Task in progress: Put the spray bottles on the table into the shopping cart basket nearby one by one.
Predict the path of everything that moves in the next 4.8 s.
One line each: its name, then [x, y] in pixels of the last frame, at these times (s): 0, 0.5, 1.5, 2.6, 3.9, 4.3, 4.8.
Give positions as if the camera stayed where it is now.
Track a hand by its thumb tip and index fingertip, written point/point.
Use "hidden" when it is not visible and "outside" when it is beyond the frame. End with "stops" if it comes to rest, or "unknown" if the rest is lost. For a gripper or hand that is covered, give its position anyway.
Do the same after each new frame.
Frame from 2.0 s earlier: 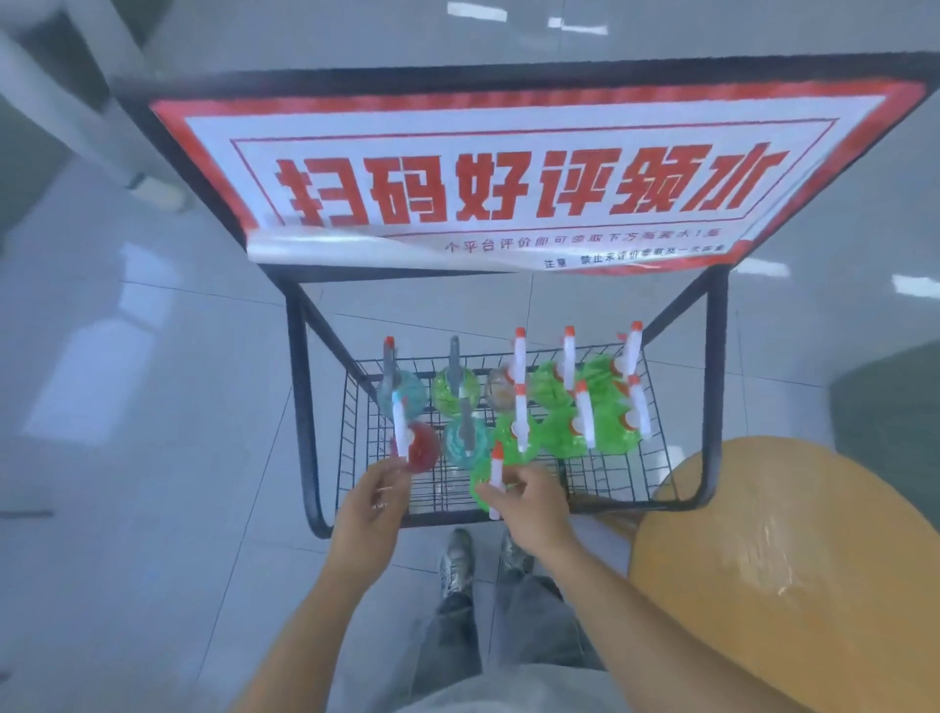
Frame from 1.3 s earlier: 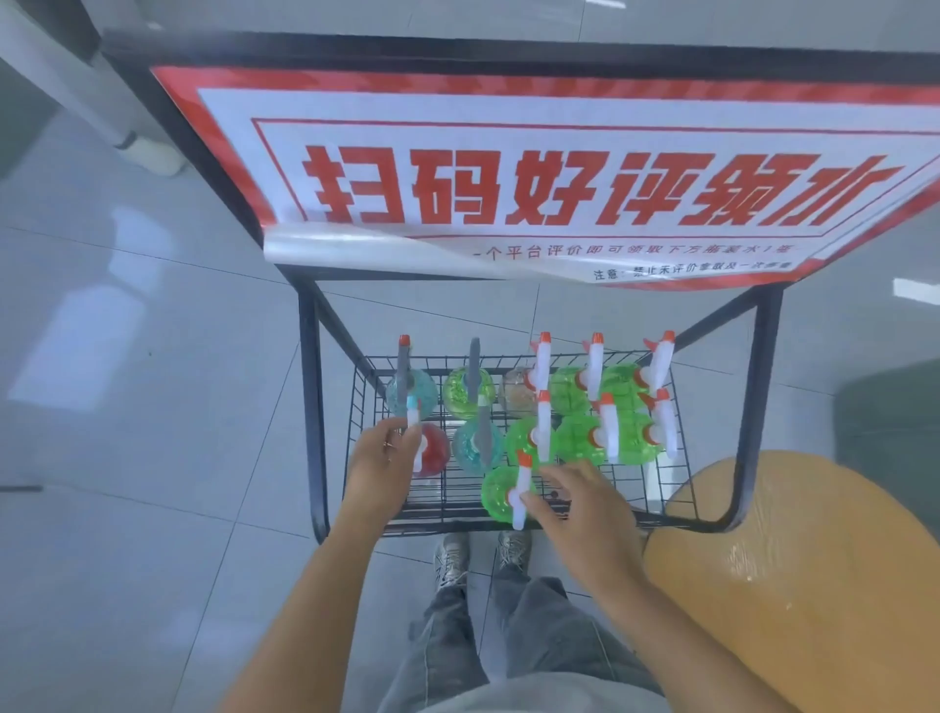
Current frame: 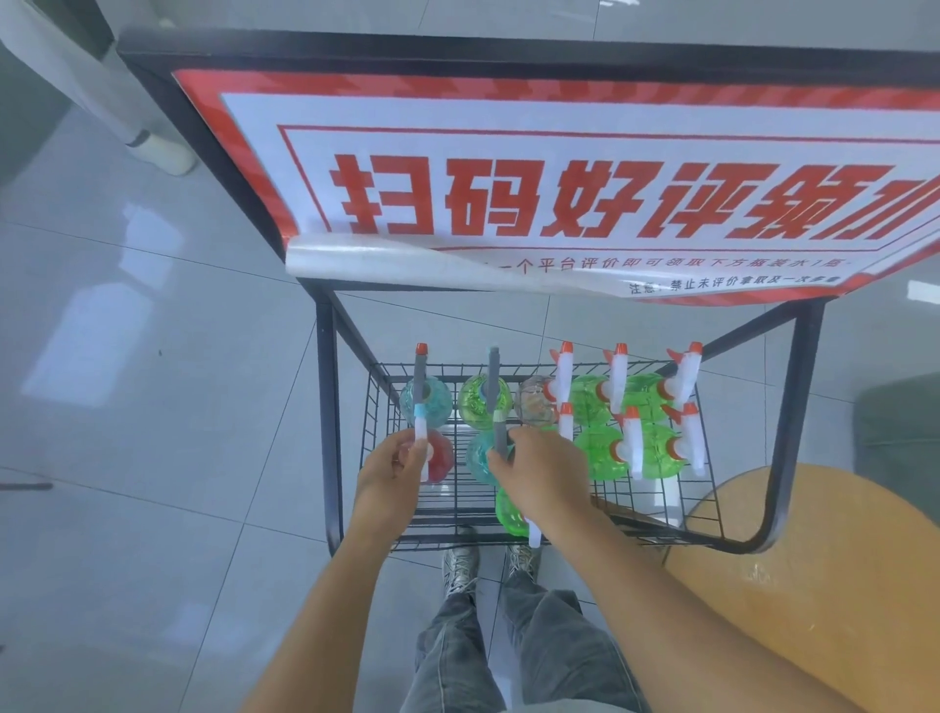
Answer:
red spray bottle with white nozzle: [430, 454] [431, 454] [402, 442] stops
teal spray bottle with gray nozzle: [489, 453] [480, 454] [504, 465] stops
left hand: [419, 437]/[437, 446] [416, 439]/[419, 430] [564, 370]/[567, 341] [620, 365]/[624, 339] [704, 364]/[709, 339] [705, 363]/[704, 336] [687, 365]/[687, 328]
right hand: [493, 441]/[508, 460] [480, 443]/[499, 461] [636, 459]/[648, 440] [700, 448]/[708, 432] [704, 453]/[702, 433] [702, 451]/[705, 432] [706, 450]/[718, 424]

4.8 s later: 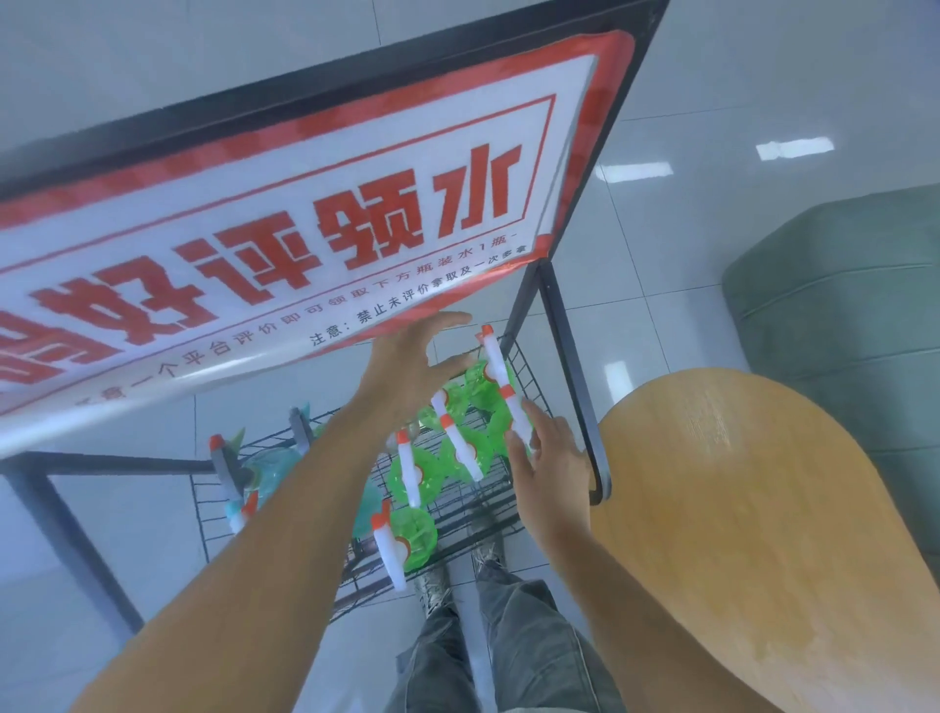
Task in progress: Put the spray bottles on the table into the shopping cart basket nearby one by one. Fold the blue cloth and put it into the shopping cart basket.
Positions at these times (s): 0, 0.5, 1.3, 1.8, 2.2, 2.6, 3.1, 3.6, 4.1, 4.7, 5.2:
left hand: [469, 355]/[463, 316] [324, 515]/[315, 468] [611, 656]/[619, 596] outside outside outside outside unknown
right hand: [516, 429]/[524, 396] [394, 526]/[398, 477] [615, 647]/[634, 592] outside outside outside outside unknown

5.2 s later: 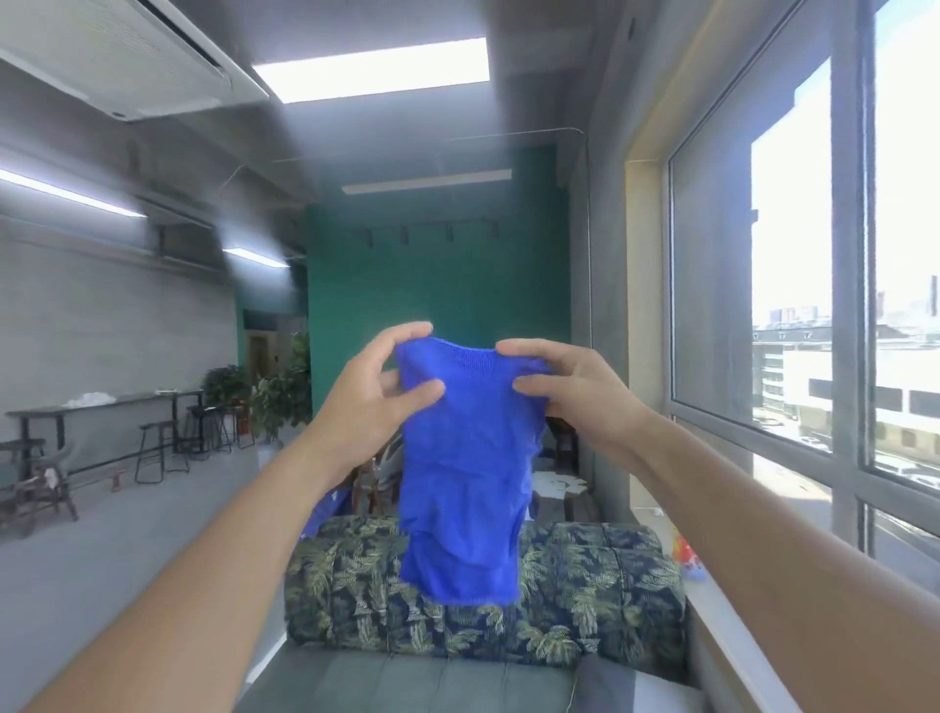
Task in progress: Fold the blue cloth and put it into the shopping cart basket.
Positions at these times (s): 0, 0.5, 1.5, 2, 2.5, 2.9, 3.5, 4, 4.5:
blue cloth: [467, 468] [558, 481] [509, 435] [510, 428] [508, 434] [501, 477] [299, 699] outside hidden
left hand: [436, 386]/[433, 332] [507, 463]/[457, 385] [506, 412]/[483, 353] [465, 412]/[479, 370] [469, 384]/[478, 381] [456, 432]/[479, 416] [243, 679]/[264, 655] outside unknown
right hand: [520, 386]/[500, 353] [553, 371]/[540, 330] [544, 387]/[526, 358] [551, 402]/[561, 351] [569, 385]/[559, 393] [543, 407]/[538, 394] [334, 665]/[314, 612] outside unknown

